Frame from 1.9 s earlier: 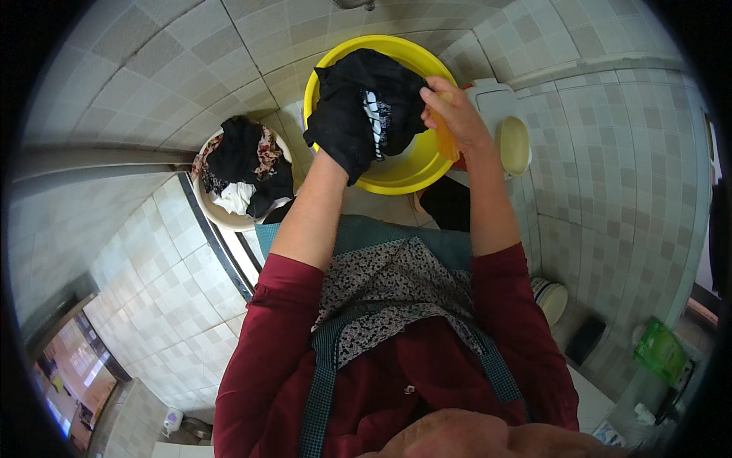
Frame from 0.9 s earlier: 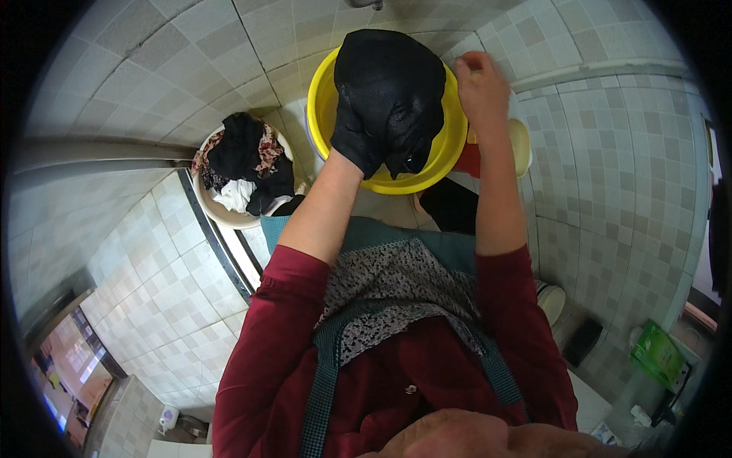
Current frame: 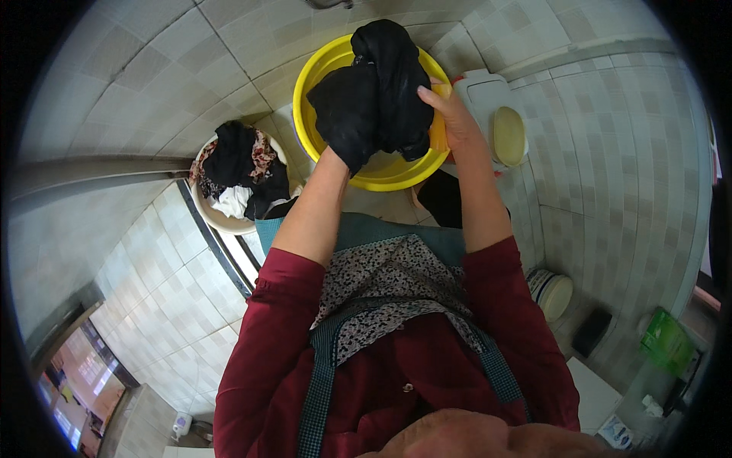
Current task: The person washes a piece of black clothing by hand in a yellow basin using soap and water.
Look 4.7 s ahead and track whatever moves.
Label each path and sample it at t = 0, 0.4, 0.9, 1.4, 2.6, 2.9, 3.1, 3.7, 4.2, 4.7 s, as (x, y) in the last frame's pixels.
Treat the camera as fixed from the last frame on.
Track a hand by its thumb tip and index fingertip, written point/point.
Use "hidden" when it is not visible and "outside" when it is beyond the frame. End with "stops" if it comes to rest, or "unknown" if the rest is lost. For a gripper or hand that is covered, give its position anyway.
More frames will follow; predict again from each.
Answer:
black garment with white print: (373, 96) (412, 97) (434, 90) (418, 101) (345, 131) (353, 125) (362, 126) (370, 133) (384, 133) (418, 115)
orange soap bar: (439, 124) (504, 95) (547, 88) (472, 81) (390, 111) (449, 125) (520, 117) (507, 140) stops
left hand: (382, 82)/(385, 79) (383, 143)/(375, 112) (362, 143)/(360, 123) (364, 100)/(376, 109) (395, 117)/(388, 92) (400, 118)/(393, 88) (410, 123)/(408, 93) (401, 143)/(409, 106) (404, 143)/(404, 106) (406, 141)/(387, 118)
right hand: (430, 87)/(421, 77) (487, 54)/(481, 39) (535, 51)/(532, 39) (445, 85)/(440, 66) (378, 116)/(383, 94) (442, 107)/(435, 96) (510, 114)/(520, 105) (416, 85)/(409, 61) (411, 96)/(408, 82) (458, 80)/(455, 75)

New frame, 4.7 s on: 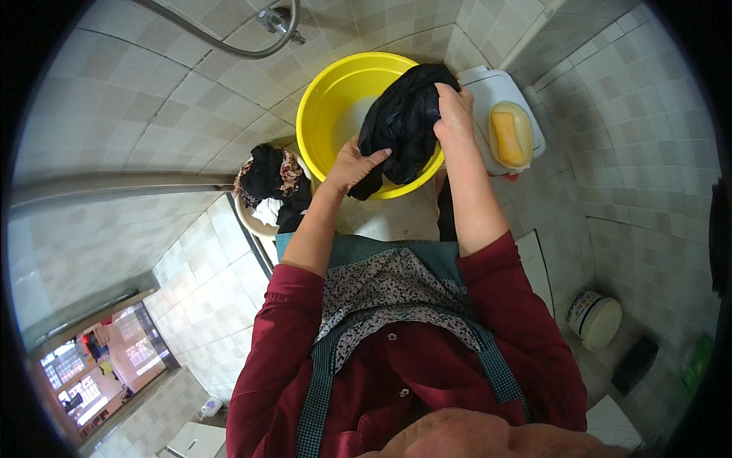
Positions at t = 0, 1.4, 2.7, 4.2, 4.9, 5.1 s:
black garment with white print: (403, 124) (324, 128) (317, 132) (363, 129) (372, 111) (387, 111)
left hand: (391, 150)/(379, 132) (312, 113)/(330, 102) (314, 124)/(332, 112) (346, 114)/(364, 112) (346, 106)/(353, 97) (359, 131)/(349, 116)
right hand: (434, 82)/(435, 77) (326, 164)/(321, 139) (318, 152)/(331, 140) (359, 101)/(358, 86) (413, 63)/(405, 63) (440, 58)/(429, 56)

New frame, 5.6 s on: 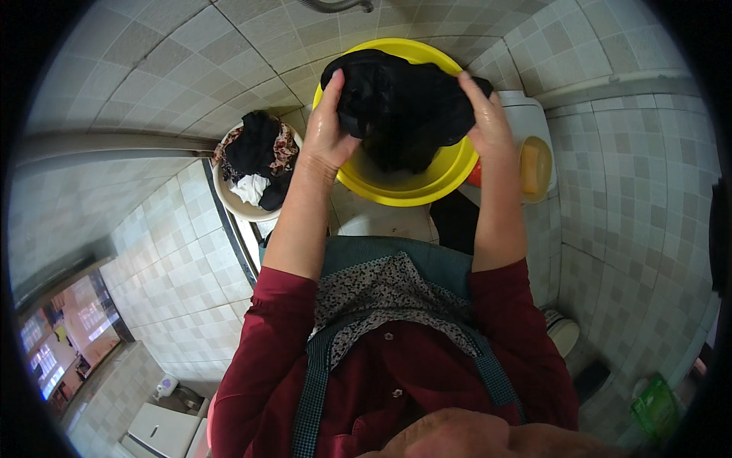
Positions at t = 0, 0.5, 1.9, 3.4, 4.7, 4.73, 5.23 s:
black garment with white print: (403, 105) (392, 123) (414, 122) (404, 133) (398, 104) (388, 109) (391, 128)
left hand: (340, 71)/(366, 72) (369, 101)/(390, 103) (435, 151)/(426, 125) (382, 107)/(399, 110) (337, 70)/(369, 72) (337, 70)/(370, 74) (375, 101)/(391, 108)
right hand: (461, 76)/(454, 76) (394, 94)/(405, 96) (446, 68)/(427, 66) (405, 94)/(410, 100) (445, 80)/(430, 73) (418, 97)/(409, 88) (395, 102)/(405, 87)

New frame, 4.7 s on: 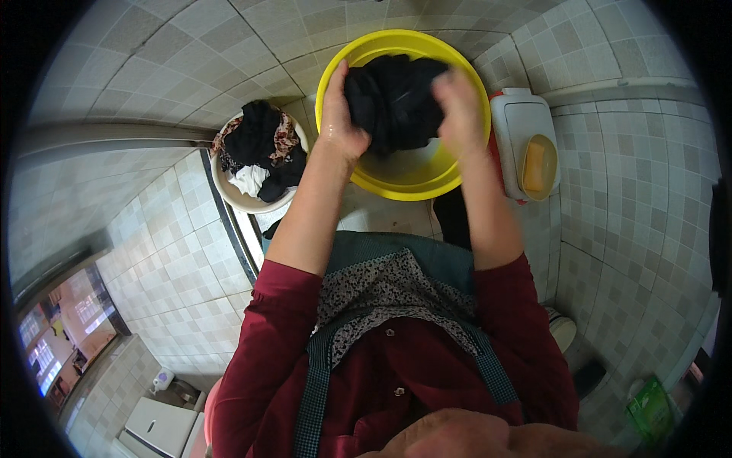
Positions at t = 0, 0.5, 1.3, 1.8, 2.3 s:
black garment with white print: (395, 101) (397, 120) (413, 128) (413, 119) (415, 100)
left hand: (343, 60)/(376, 65) (381, 92)/(397, 100) (399, 100)/(413, 108) (402, 100)/(417, 97) (376, 76)/(394, 82)
right hand: (427, 90)/(417, 80) (402, 95)/(413, 79) (417, 79)/(428, 77) (442, 73)/(433, 65) (456, 66)/(457, 60)

